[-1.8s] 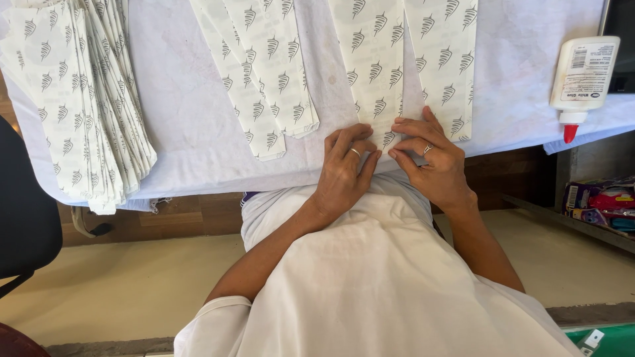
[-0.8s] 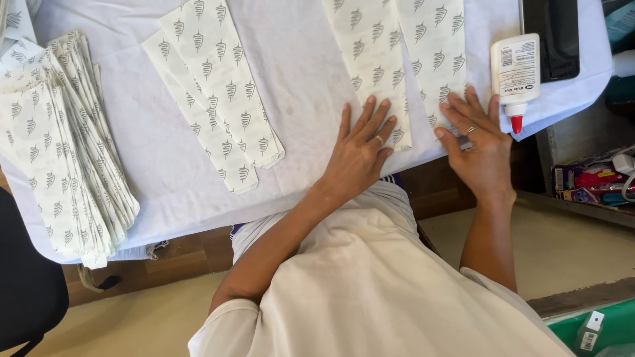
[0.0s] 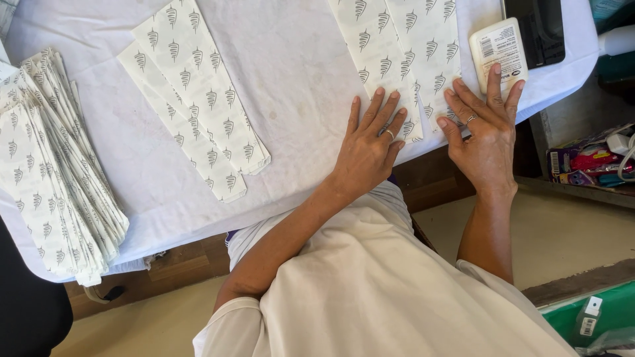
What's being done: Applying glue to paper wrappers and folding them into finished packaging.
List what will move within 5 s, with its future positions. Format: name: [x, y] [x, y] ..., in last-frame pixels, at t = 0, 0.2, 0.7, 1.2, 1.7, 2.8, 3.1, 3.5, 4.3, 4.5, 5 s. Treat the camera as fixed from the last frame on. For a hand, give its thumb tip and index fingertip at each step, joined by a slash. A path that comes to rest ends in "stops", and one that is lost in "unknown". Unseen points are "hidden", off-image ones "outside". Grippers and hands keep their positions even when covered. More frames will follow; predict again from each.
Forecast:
white leaf-print paper wrapper: [204, 87] [204, 87] [241, 79] [287, 84] [288, 109] [292, 96] [324, 81] [332, 77] [320, 87] stops
white leaf-print paper wrapper: hidden hidden [210, 102] [210, 102] [210, 102] [210, 102] [210, 102] [210, 102] [258, 88] [259, 103] [264, 110]
left hand: [401, 139]/[404, 111] [401, 141]/[404, 114] [278, 154]/[273, 119] [324, 181]/[313, 158] [321, 185]/[318, 180] [325, 169]/[337, 150] [355, 152]/[369, 132] [367, 148]/[380, 127] [302, 165]/[296, 140] [305, 181]/[293, 163] [305, 194]/[301, 188]
right hand: [439, 115]/[445, 93] [440, 114]/[445, 95] [402, 130]/[404, 118] [322, 180]/[313, 159] [328, 184]/[325, 176] [386, 142]/[371, 127] [395, 146]/[392, 119] [395, 146]/[396, 118] [344, 172]/[336, 147] [319, 187]/[308, 167] [314, 188]/[315, 183]

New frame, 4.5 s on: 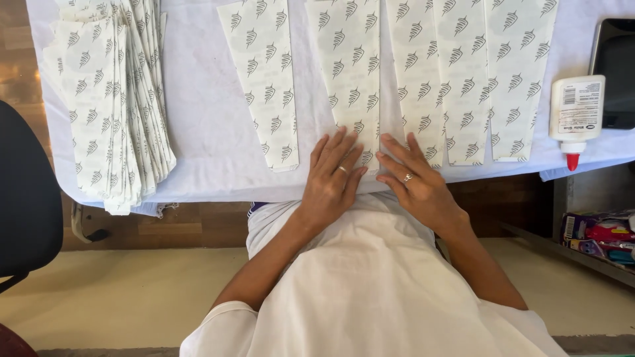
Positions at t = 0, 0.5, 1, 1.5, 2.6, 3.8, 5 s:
white leaf-print paper wrapper: [349, 79] [352, 87] [353, 86] [367, 78] [386, 84] stops
white leaf-print paper wrapper: [264, 83] [264, 83] [264, 83] [264, 83] [336, 81] [337, 91] [332, 93]
white leaf-print paper wrapper: hidden hidden hidden hidden hidden [85, 114] [94, 101]
left hand: [366, 167]/[362, 146] [363, 179]/[361, 172] [357, 168]/[360, 162] [369, 169]/[389, 151] [358, 146]/[354, 122] [350, 168]/[345, 164] [126, 151]/[121, 136]
right hand: [377, 177]/[375, 154] [371, 177]/[373, 172] [375, 168]/[375, 169] [423, 159]/[420, 136] [381, 171]/[377, 149] [355, 167]/[360, 166] [357, 168]/[352, 161]

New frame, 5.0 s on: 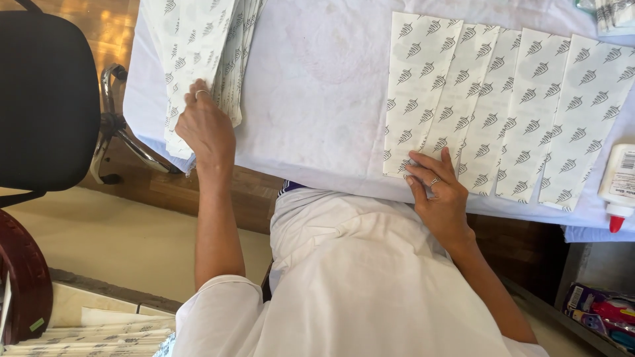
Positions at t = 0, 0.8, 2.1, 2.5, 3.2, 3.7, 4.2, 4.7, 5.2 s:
white leaf-print paper wrapper: [198, 48] [382, 70] [376, 94] [374, 95] [382, 92] stops
white leaf-print paper wrapper: hidden hidden hidden [221, 84] [192, 63] [304, 65] [338, 78] [337, 81] [336, 88]
left hand: [201, 102]/[200, 87] [387, 139]/[364, 115] [360, 167]/[357, 164] [350, 162]/[356, 159] [205, 106]/[205, 101] [314, 128]/[315, 108] [343, 143]/[339, 120] [319, 169]/[322, 151] [317, 166]/[318, 161]
right hand: [409, 176]/[406, 167] [409, 176]/[407, 167] [366, 170]/[371, 172] [370, 167]/[371, 167] [369, 170]/[367, 165] [370, 170]/[368, 164] [370, 170]/[368, 163] [326, 170]/[326, 157] [325, 169]/[329, 166]

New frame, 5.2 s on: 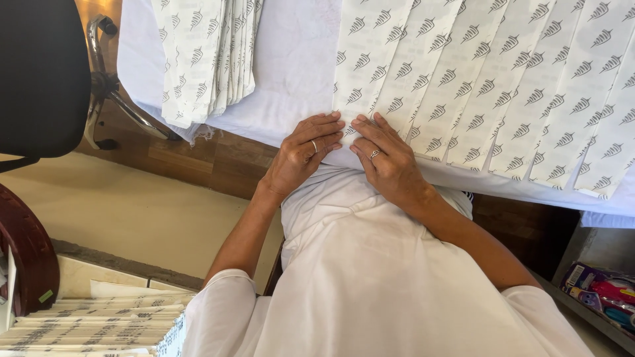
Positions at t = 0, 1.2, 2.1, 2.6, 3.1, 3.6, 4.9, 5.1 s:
white leaf-print paper wrapper: [192, 42] [190, 17] [331, 36] [322, 38] [320, 44] [321, 44] [330, 41] [330, 41]
white leaf-print paper wrapper: hidden hidden hidden hidden hidden [181, 51] [184, 1] [185, 1]
left hand: [343, 142]/[345, 136] [207, 71]/[203, 64] [337, 114]/[327, 90] [309, 137]/[309, 115] [305, 135]/[304, 123] [302, 125]/[301, 121] [220, 53]/[186, 12] [211, 43]/[197, 23]
right hand: [350, 145]/[354, 142] [354, 138]/[356, 137] [355, 140]/[356, 137] [316, 137]/[320, 123] [308, 141]/[312, 131] [311, 129]/[318, 129] [318, 126]/[318, 129] [318, 126]/[319, 130]

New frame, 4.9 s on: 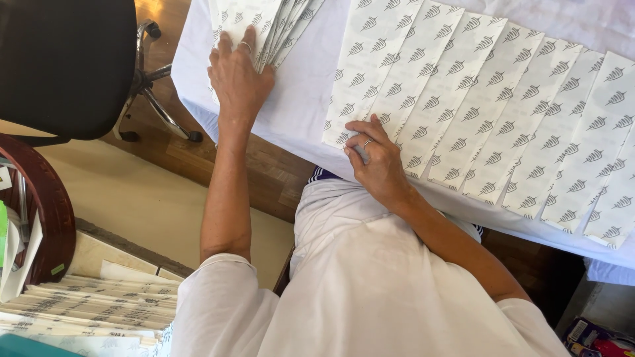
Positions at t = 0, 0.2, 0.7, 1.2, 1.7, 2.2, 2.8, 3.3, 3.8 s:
white leaf-print paper wrapper: [248, 20] [250, 20] [336, 41] [327, 54] [320, 56] [316, 60] stops
left hand: [268, 67]/[246, 28] [263, 58]/[254, 39] [305, 102]/[322, 68] [319, 102]/[315, 80] [299, 132]/[300, 114] [294, 135]/[294, 121] [293, 127]/[292, 126] [294, 127]/[289, 125] [281, 121]/[288, 119]
right hand: [349, 143]/[349, 146] [349, 143]/[349, 147] [349, 143]/[348, 148] [347, 143]/[342, 143] [297, 138]/[306, 128] [298, 139]/[303, 134] [301, 134]/[304, 134] [301, 131]/[305, 135] [308, 131]/[305, 131]

